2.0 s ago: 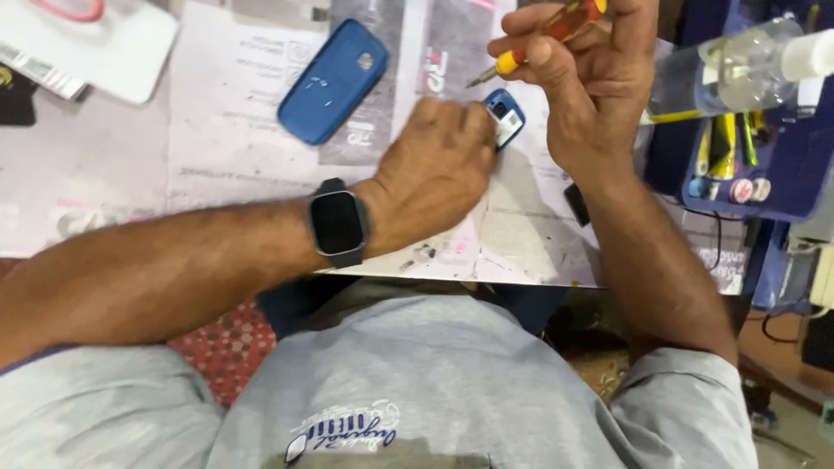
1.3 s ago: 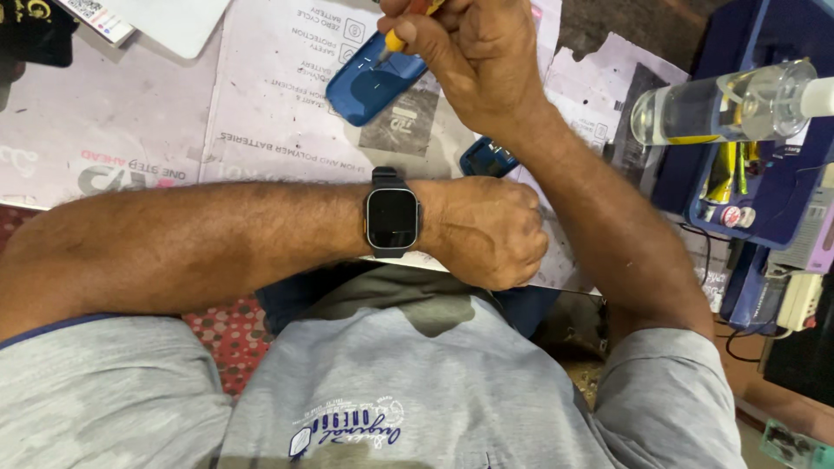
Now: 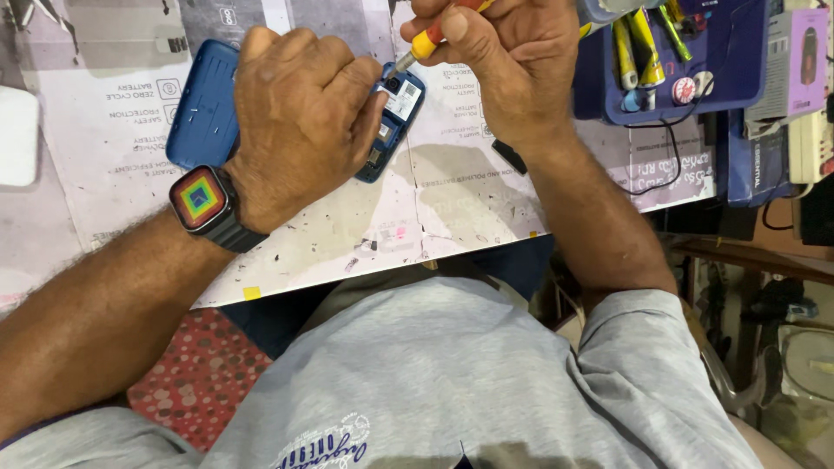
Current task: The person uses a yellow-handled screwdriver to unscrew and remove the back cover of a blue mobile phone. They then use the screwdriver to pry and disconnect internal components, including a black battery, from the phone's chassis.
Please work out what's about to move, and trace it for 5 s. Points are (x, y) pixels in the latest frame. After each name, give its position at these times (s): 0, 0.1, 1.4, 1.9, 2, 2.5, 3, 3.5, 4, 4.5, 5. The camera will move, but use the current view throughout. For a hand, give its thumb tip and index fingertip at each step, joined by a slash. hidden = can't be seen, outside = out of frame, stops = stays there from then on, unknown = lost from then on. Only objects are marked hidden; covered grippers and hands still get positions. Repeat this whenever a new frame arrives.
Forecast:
yellow and red screwdriver: (450, 26) (448, 26) (471, 51) (465, 56) (468, 57) (428, 92) (421, 100) (411, 98) (408, 99) (379, 108) (381, 100)
left hand: (375, 96)/(369, 79) (375, 91)/(368, 85) (378, 98)/(364, 113) (373, 107)/(357, 99) (364, 118)/(350, 93) (397, 188)/(340, 142) (389, 182)/(339, 146) (390, 185)/(337, 147) (389, 182)/(336, 147) stops
right hand: (454, 17)/(449, 11) (453, 16)/(447, 13) (465, 54)/outside (462, 60)/(510, 1) (461, 59)/(507, 5) (422, 101)/(448, 52) (417, 109)/(439, 65) (409, 105)/(427, 61) (405, 105)/(421, 66) (372, 125)/(367, 75) (382, 105)/(364, 63)

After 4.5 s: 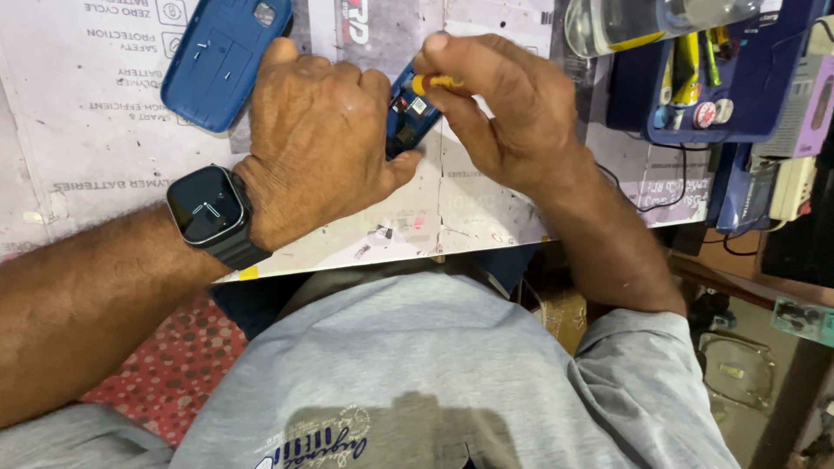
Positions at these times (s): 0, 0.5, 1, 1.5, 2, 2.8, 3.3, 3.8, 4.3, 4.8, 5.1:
right hand: (422, 100)/(445, 42) (439, 79)/(446, 28) (436, 80)/(457, 39) (435, 103)/(460, 47) (426, 109)/(449, 55) (430, 97)/(454, 50) (426, 99)/(441, 54) (422, 103)/(441, 47) (424, 92)/(445, 39) (431, 96)/(446, 45) (436, 85)/(454, 39)

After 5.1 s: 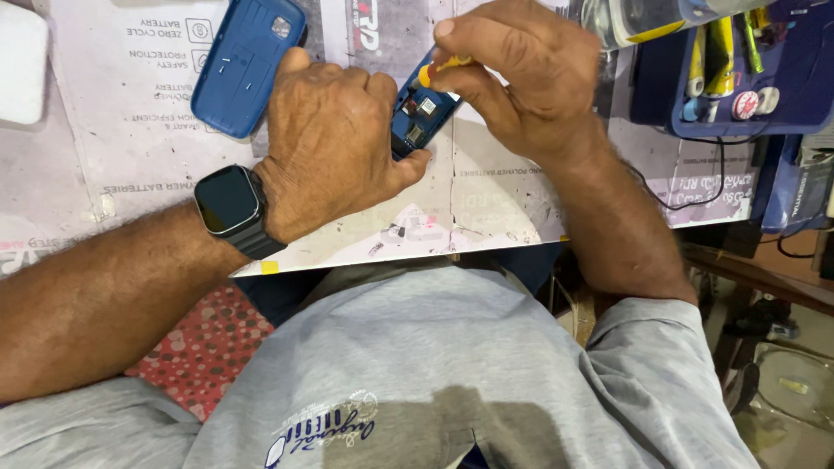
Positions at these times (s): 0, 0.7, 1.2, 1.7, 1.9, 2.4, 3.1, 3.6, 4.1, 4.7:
yellow and red screwdriver: (444, 68) (445, 71) (435, 65) (454, 17) outside outside outside outside (519, 11) (512, 27)
blue mobile phone body: (425, 103) (423, 98) (422, 102) (440, 89) (439, 78) (426, 88) stops
left hand: (419, 156)/(374, 115) (419, 156)/(374, 114) (417, 153)/(372, 114) (417, 153)/(370, 112) (425, 159)/(370, 100) (428, 221)/(393, 204) (394, 57)/(391, 31) (402, 57)/(399, 55) (408, 67)/(385, 66) (399, 57)/(380, 64)
right hand: (435, 82)/(447, 35) (428, 92)/(444, 34) (417, 76)/(430, 25) (441, 13)/outside outside outside outside outside (531, 9)/outside (501, 34)/outside

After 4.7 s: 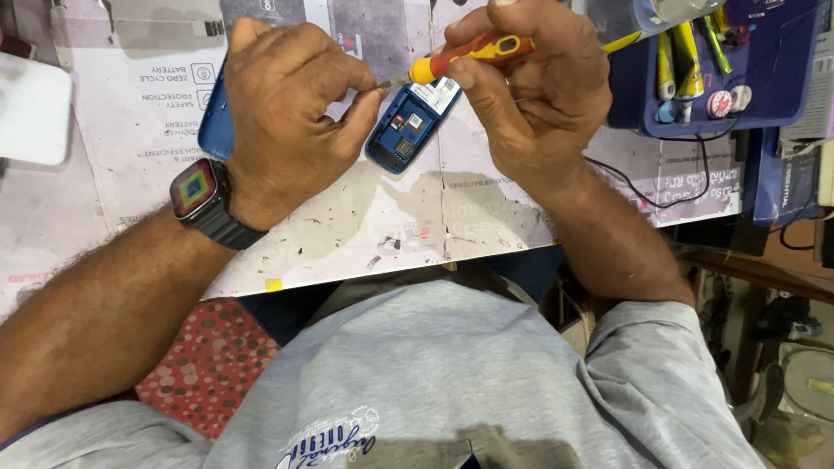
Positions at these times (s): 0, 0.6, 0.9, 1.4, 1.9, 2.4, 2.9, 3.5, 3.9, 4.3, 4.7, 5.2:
yellow and red screwdriver: (465, 59) (506, 124) (496, 124) (487, 127) (470, 124) (463, 124) stops
left hand: (376, 90)/(359, 97) (411, 174)/(389, 117) (406, 171)/(385, 120) (405, 168)/(385, 119) (406, 168)/(404, 100) (407, 171)/(405, 107) stops
right hand: (459, 65)/(504, 7) (500, 123)/(538, 91) (489, 126)/(524, 97) (477, 132)/(506, 107) (451, 132)/(476, 97) (454, 135)/(474, 106) (444, 155)/(466, 106) (453, 151)/(454, 118) (451, 158)/(462, 105) (452, 139)/(455, 104) (444, 152)/(452, 110) (442, 147)/(457, 107)

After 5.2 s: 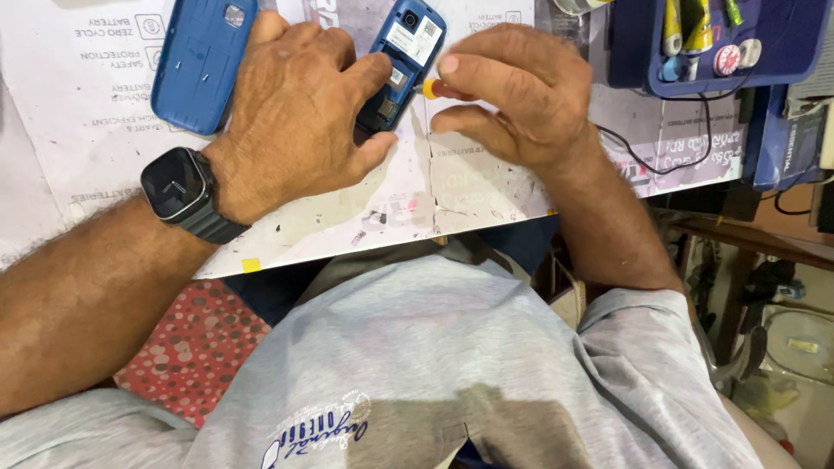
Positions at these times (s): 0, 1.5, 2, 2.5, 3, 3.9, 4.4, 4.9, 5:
yellow and red screwdriver: (446, 89) (452, 83) (442, 80) (449, 81) (446, 82) (453, 74) (451, 68) outside outside
blue mobile phone body: (400, 65) (403, 66) (405, 66) (402, 67) (402, 65) (400, 68) (399, 68) (377, 53) (377, 53)
left hand: (389, 138)/(383, 67) (390, 140)/(383, 69) (391, 140)/(384, 70) (391, 141)/(385, 70) (390, 140)/(382, 69) (390, 142)/(380, 74) (389, 142)/(380, 74) (395, 187)/(375, 178) (391, 207)/(372, 187)
right hand: (429, 113)/(445, 65) (433, 106)/(450, 56) (435, 86)/(446, 53) (432, 98)/(443, 59) (431, 100)/(449, 52) (429, 86)/(454, 38) (438, 74)/(454, 31) outside outside

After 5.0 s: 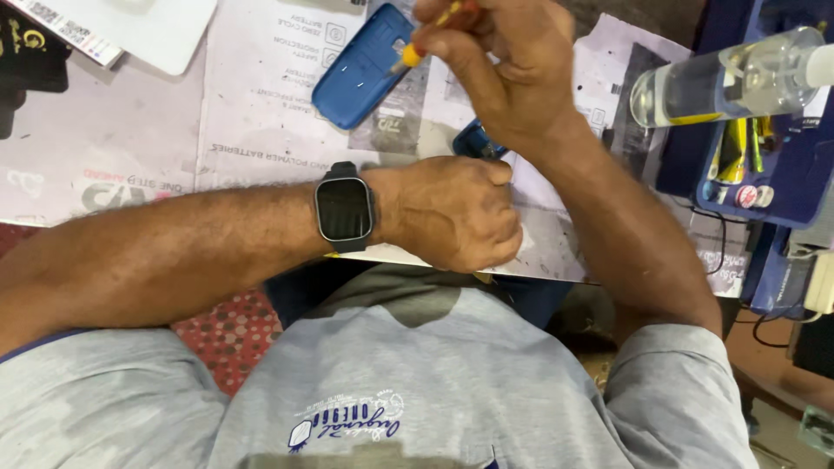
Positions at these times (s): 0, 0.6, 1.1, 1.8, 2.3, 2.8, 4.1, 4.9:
yellow and red screwdriver: (438, 29) (394, 39) (597, 14) (552, 51) (580, 61) (620, 105) (594, 115) (649, 161)
blue mobile phone body: (490, 134) (490, 134) (490, 134) (490, 134) (490, 134) (490, 134) (490, 134) (497, 154)
left hand: (487, 251)/(480, 230) (491, 242)/(486, 223) (511, 108)/(500, 88) (507, 80)/(497, 62) (505, 79)/(506, 65) (508, 100)/(497, 100) (488, 117)/(488, 97) (474, 182)/(490, 165)
right hand: (438, 29)/(445, 2) (385, 42)/(397, 0) (643, 1)/outside (604, 43)/(596, 7) (628, 53)/(631, 13) (634, 112)/(698, 66) (595, 122)/(656, 91) (657, 168)/(700, 143)

